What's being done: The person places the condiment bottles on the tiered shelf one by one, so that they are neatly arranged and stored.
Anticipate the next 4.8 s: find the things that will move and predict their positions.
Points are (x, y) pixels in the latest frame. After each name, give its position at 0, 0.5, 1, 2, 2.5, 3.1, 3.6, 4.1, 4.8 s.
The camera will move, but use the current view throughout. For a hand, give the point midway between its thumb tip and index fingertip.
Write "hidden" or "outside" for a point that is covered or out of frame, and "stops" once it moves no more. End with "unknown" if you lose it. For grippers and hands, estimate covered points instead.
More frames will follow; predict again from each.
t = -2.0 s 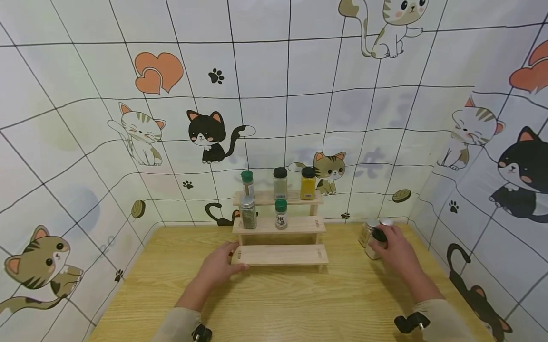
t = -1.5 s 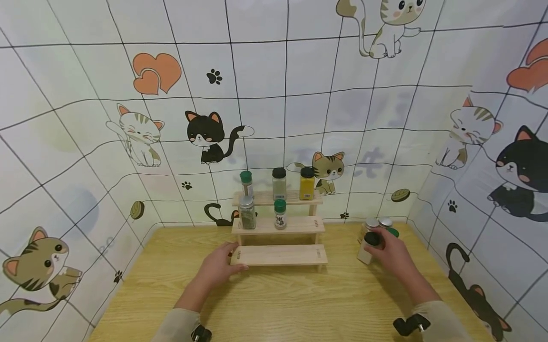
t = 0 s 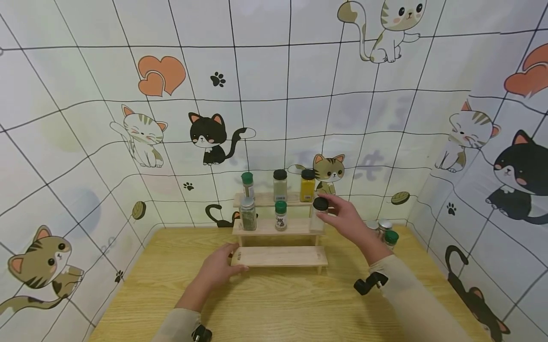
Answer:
small green-capped spice bottle: (390, 241) (390, 241) (390, 241) (390, 241) (388, 244) (389, 244) (380, 244) (351, 244) (302, 239)
right hand: (321, 204) (310, 203) (309, 204) (386, 215) (396, 231) (396, 236) (386, 237) (354, 234) (303, 232)

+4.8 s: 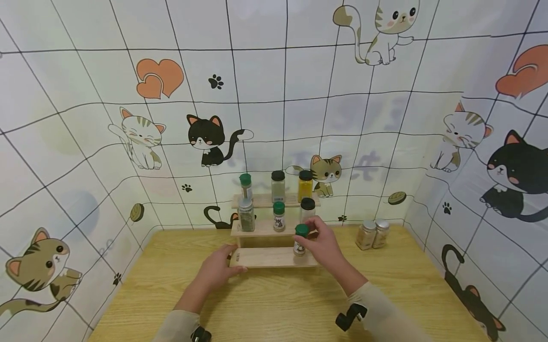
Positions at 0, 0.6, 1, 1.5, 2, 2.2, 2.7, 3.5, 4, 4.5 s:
small green-capped spice bottle: (301, 239) (267, 241) (255, 243) (245, 246) stops
right hand: (301, 233) (267, 233) (254, 235) (244, 240) (244, 240) (244, 241) (260, 241) (352, 231) (369, 224) (362, 230)

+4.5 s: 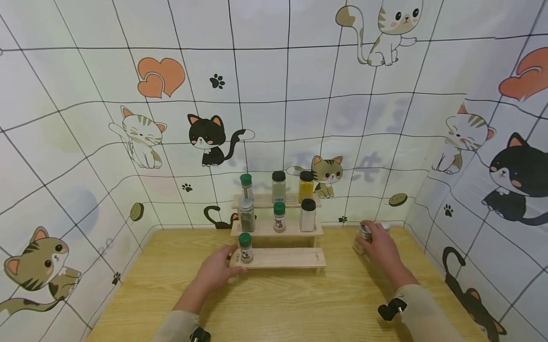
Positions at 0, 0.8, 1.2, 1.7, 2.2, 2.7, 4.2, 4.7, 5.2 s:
silver-capped glass spice jar: (362, 239) (346, 245) (329, 249) (301, 247) (286, 248) (281, 249) stops
right hand: (363, 231) (346, 237) (330, 239) (300, 237) (285, 239) (278, 240) (336, 234) (377, 225) (391, 222)

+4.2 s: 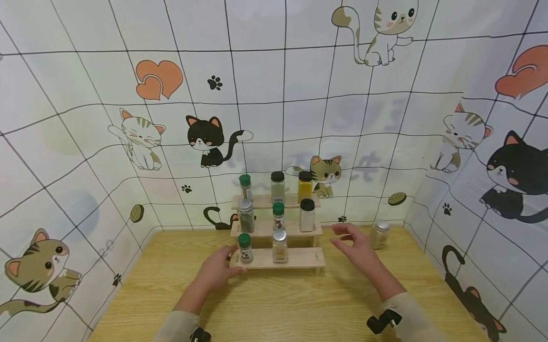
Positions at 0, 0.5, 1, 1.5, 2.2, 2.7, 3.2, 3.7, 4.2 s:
silver-capped glass spice jar: (378, 236) (378, 236) (378, 236) (378, 235) (378, 238) (363, 236) (338, 238) (313, 245) (307, 248)
right hand: (335, 234) (376, 225) (390, 221) (383, 224) (384, 227) (367, 226) (343, 229) (317, 235) (310, 237)

